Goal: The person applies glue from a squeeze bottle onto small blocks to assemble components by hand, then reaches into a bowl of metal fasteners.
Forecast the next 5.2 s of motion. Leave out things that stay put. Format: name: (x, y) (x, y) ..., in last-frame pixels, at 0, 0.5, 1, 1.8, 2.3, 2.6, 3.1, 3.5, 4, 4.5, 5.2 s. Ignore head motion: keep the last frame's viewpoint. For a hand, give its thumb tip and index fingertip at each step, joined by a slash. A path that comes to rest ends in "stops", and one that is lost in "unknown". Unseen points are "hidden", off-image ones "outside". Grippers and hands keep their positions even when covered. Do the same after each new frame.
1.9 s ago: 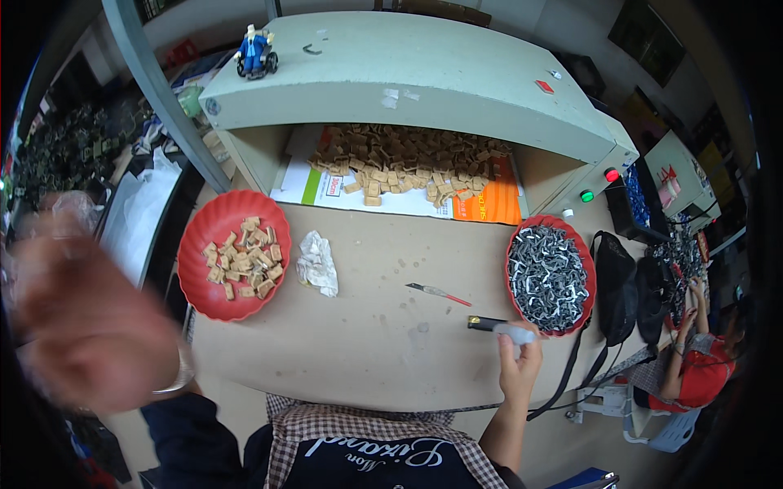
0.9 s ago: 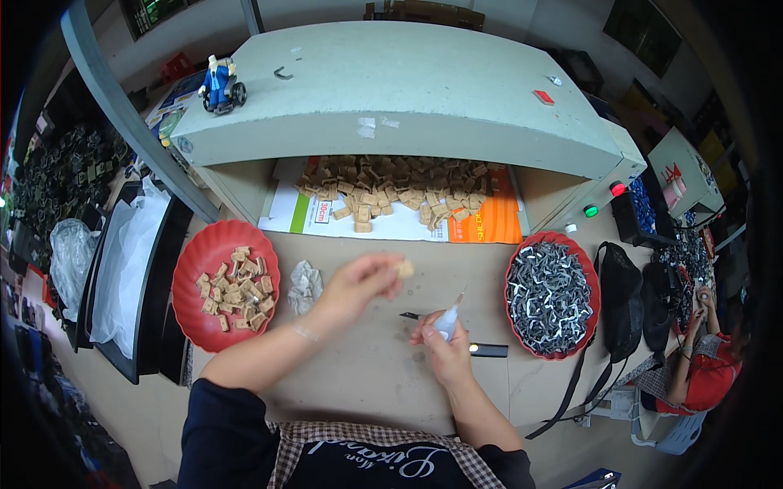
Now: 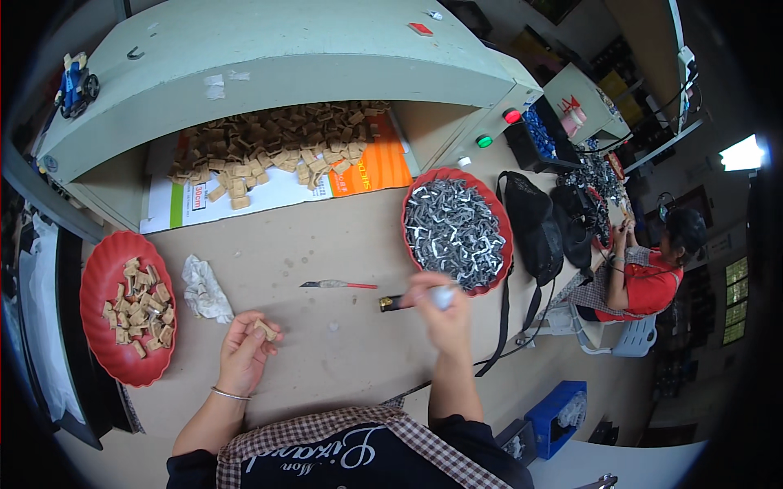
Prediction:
small glue squeeze bottle: (440, 296) (474, 262) (492, 267) (323, 320) (330, 323) (328, 326) (330, 314) (311, 347) (303, 352) (301, 353) (310, 351)
small tan block: (266, 330) (273, 329) (274, 332) (286, 330) (273, 324) (274, 323) (275, 320) (277, 319) (278, 323) (280, 323) (280, 335)
curved metal fastener: hidden hidden hidden (292, 326) (293, 315) (293, 330) (293, 316) (288, 323) (285, 326) (287, 327) (283, 340)
left hand: (262, 331)/(262, 315) (270, 330)/(271, 315) (272, 333)/(274, 312) (280, 333)/(288, 324) (270, 327)/(273, 309) (284, 339)/(291, 329) (285, 335)/(283, 318) (270, 324)/(273, 305) (274, 330)/(272, 312) (279, 334)/(276, 316) (267, 336)/(272, 311)
right hand: (413, 296)/(417, 284) (469, 261)/(473, 253) (474, 262)/(480, 252) (299, 330)/(295, 322) (306, 322)/(304, 313) (303, 329)/(298, 319) (303, 324)/(302, 320) (299, 331)/(299, 323) (298, 332)/(295, 325) (297, 333)/(296, 326) (290, 351)/(293, 339)

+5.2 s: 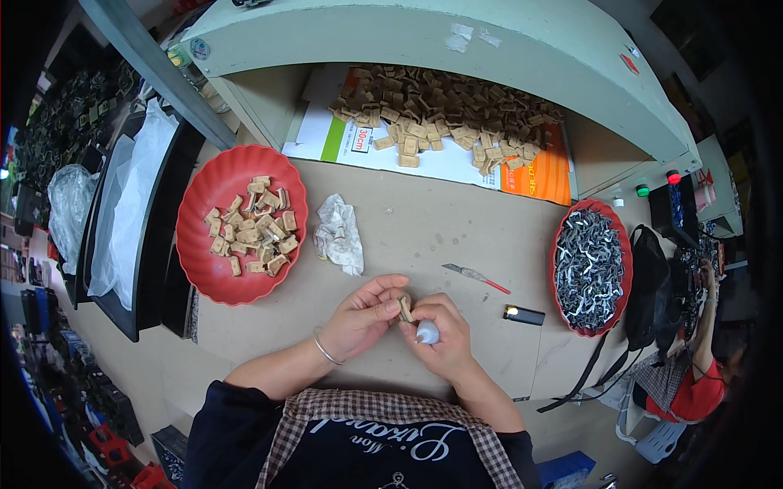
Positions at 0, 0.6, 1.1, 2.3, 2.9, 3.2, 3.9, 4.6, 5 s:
small glue squeeze bottle: (427, 333) (421, 333) (444, 311) (458, 284) (468, 295) (446, 287) (448, 297) (441, 321) (440, 322)
small tan block: (405, 307) (402, 306) (409, 303) (400, 297) (400, 297) (402, 302) (393, 289) stops
curved metal fastener: (405, 313) (399, 311) (409, 310) (397, 294) (396, 292) (398, 297) (388, 285) stops
left hand: (393, 304)/(407, 281) (388, 301)/(400, 285) (397, 301)/(409, 287) (387, 292)/(400, 295) (388, 297)/(400, 292) (389, 298)/(400, 298) (379, 287)/(391, 284) stops
right hand: (405, 325)/(416, 315) (398, 324)/(412, 311) (417, 315)/(421, 303) (444, 293)/(445, 269) (450, 303)/(461, 267) (427, 298)/(437, 268) (447, 307)/(454, 287) (434, 327)/(453, 310) (430, 327)/(451, 310)

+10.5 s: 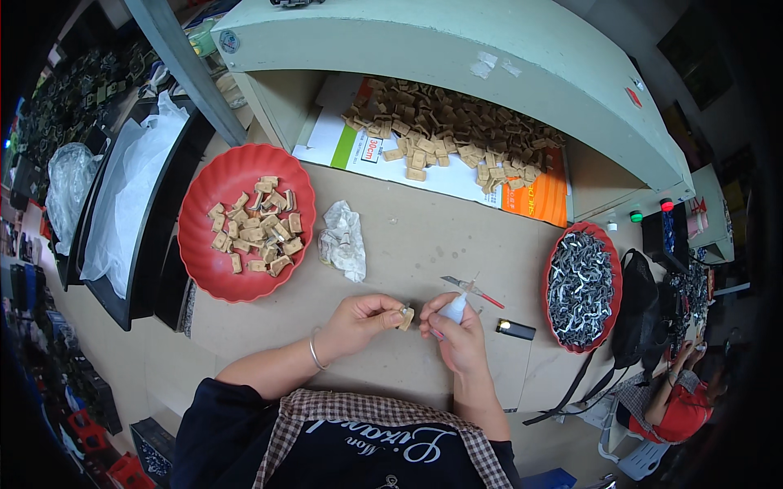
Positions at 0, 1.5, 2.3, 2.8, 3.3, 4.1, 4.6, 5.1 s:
small glue squeeze bottle: (453, 311) (439, 312) (435, 308) (426, 308) (428, 305) (466, 306) (437, 312) (467, 322)
small tan block: (405, 318) (392, 298) (385, 296) hidden hidden hidden hidden hidden
small tan block: hidden hidden hidden hidden hidden (430, 280) (402, 303) (392, 303)
left hand: (399, 317)/(405, 313) (381, 291)/(391, 295) (375, 292)/(384, 290) (266, 255)/(259, 240) (456, 184)/(464, 162) (424, 284)/(432, 270) (396, 308)/(404, 293) (387, 304)/(393, 292)
right hand: (434, 316)/(438, 305) (417, 314)/(417, 302) (413, 311)/(416, 302) (406, 314)/(408, 303) (409, 310)/(408, 299) (442, 303)/(445, 288) (413, 311)/(415, 304) (451, 316)/(455, 307)

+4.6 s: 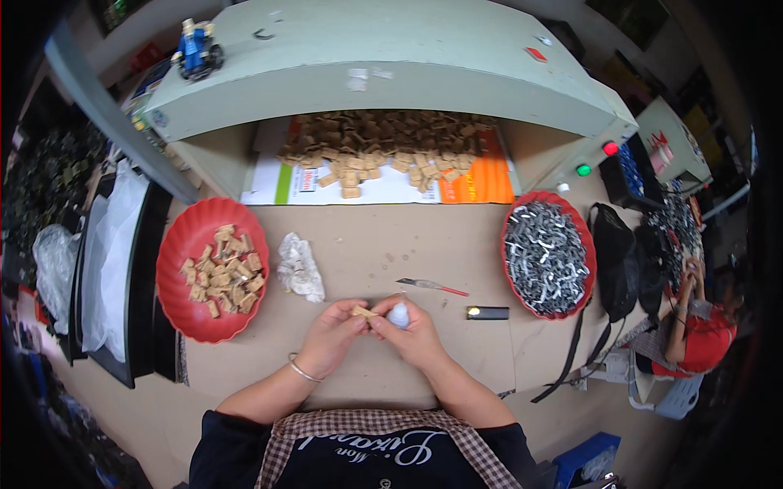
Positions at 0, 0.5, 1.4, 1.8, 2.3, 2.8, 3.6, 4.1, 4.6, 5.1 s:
small glue squeeze bottle: (399, 314) (429, 316) (572, 293) (441, 295) (393, 352) (423, 319) (418, 307) (406, 312) (418, 310) (432, 302)
small tan block: (363, 313) (354, 315) (362, 314) (366, 324) (361, 331) (357, 331) hidden hidden (351, 313) (384, 304)
curved metal fastener: hidden hidden hidden (403, 302) (371, 311) (381, 314) (383, 325) (377, 306) (389, 296) (402, 286)
left hand: (358, 318)/(363, 304) (348, 317)/(352, 305) (357, 315)/(364, 301) (362, 324)/(369, 309) (358, 318)/(373, 315) (355, 315)/(371, 316) (369, 327)/(373, 313) (370, 326)/(371, 318) (347, 305)/(356, 290) (342, 308)/(347, 306)
right hand: (375, 318)/(376, 312) (411, 314)/(413, 305) (566, 289)/(575, 283) (416, 299)/(417, 289) (389, 326)/(386, 318) (390, 318)/(392, 311) (393, 313)/(395, 303) (382, 317)/(383, 310) (393, 307)/(396, 304) (405, 296)/(407, 291)

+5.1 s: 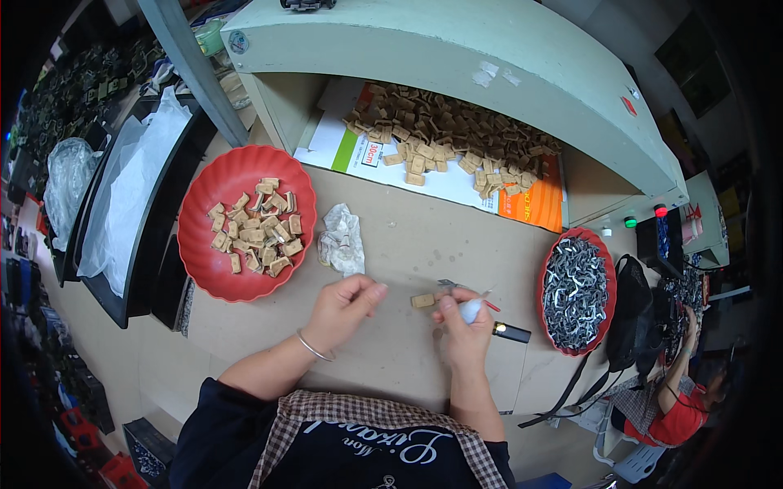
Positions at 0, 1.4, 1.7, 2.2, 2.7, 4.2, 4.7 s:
small glue squeeze bottle: (470, 311) (455, 320) (443, 329) (409, 346) (411, 349) (446, 313) (447, 313)
small tan block: (422, 301) (396, 304) (393, 305) (399, 306) (400, 310) (414, 314) (404, 330)
curved metal fastener: (445, 287) (427, 297) (414, 305) (396, 310) (399, 314) (414, 319) (401, 328)
left hand: (380, 295)/(384, 293) (395, 305)/(403, 288) (394, 310)/(402, 293) (394, 317)/(401, 297) (395, 321)/(403, 304) (402, 322)/(406, 314) (399, 326)/(408, 329)
right hand: (446, 298)/(448, 293) (434, 306)/(437, 302) (426, 311)/(433, 304) (407, 323)/(410, 314) (412, 328)/(415, 313) (420, 319)/(419, 304) (423, 320)/(426, 301)

